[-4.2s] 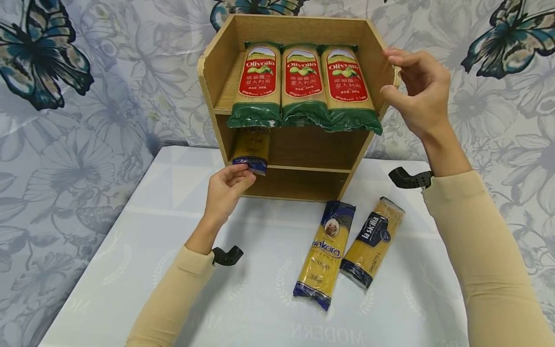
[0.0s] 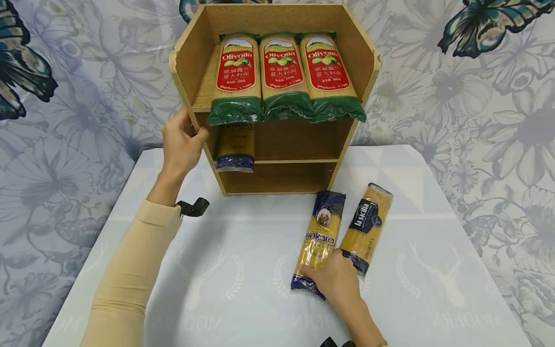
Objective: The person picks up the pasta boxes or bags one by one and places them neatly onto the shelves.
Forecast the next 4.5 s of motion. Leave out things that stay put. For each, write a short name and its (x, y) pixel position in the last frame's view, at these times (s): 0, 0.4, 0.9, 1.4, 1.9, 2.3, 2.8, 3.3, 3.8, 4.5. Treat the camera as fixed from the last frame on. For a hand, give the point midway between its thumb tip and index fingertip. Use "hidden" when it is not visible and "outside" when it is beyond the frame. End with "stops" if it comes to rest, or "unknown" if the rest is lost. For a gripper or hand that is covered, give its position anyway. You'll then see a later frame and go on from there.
yellow and blue Ankara spaghetti bag: (319, 243) (320, 243) (320, 246) (322, 251) (326, 260) (330, 264) (326, 247) (309, 213) (290, 192) (281, 172)
right hand: (313, 269) (318, 268) (318, 265) (317, 270) (325, 279) (331, 285) (328, 272) (310, 233) (292, 208) (281, 188)

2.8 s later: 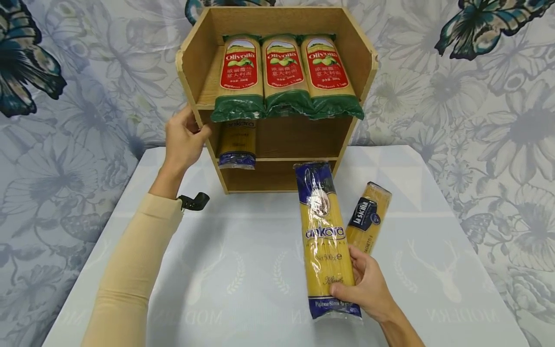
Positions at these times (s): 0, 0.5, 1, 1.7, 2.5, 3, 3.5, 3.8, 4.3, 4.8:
yellow and blue Ankara spaghetti bag: (325, 241) (309, 207) (291, 188) (282, 168) (277, 161) (276, 160) (276, 156) (273, 150) (272, 143) (272, 141)
right hand: (327, 266) (310, 228) (293, 204) (282, 184) (276, 174) (285, 186) (283, 183) (280, 175) (279, 163) (280, 158)

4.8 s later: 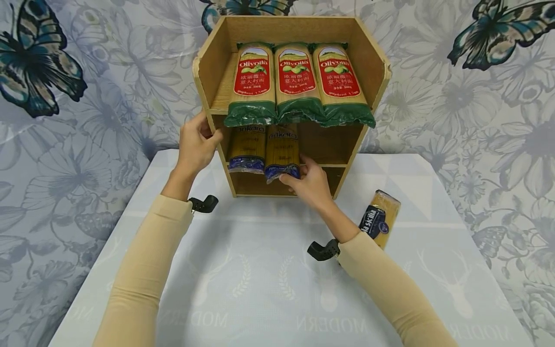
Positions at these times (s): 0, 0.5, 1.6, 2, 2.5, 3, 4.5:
right hand: (290, 163) (290, 160) (342, 187) (362, 200) (376, 216) (377, 245) (376, 254)

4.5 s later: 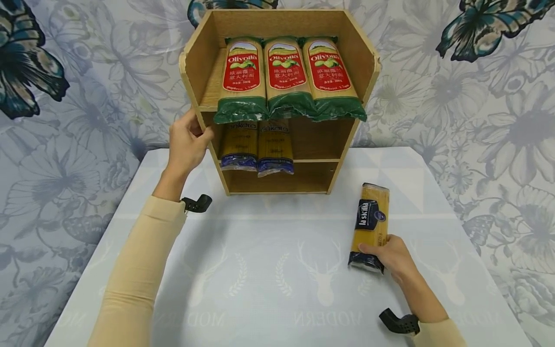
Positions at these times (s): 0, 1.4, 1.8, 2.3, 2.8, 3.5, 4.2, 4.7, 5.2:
La Sicilia spaghetti bag with navy label: (370, 227) (357, 222) (358, 220) (337, 220) (323, 201) (315, 178) (311, 161) (312, 162) (310, 153)
right hand: (370, 247) (356, 248) (355, 248) (341, 246) (329, 224) (318, 199) (317, 178) (322, 191) (319, 178)

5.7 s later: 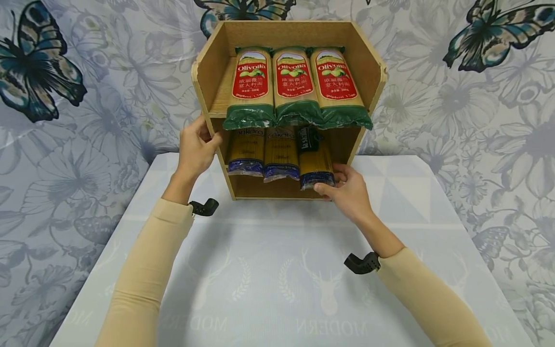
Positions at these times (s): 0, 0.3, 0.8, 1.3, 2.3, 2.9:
right hand: (324, 175) (323, 170) (328, 177) (300, 193) (296, 180) (300, 186)

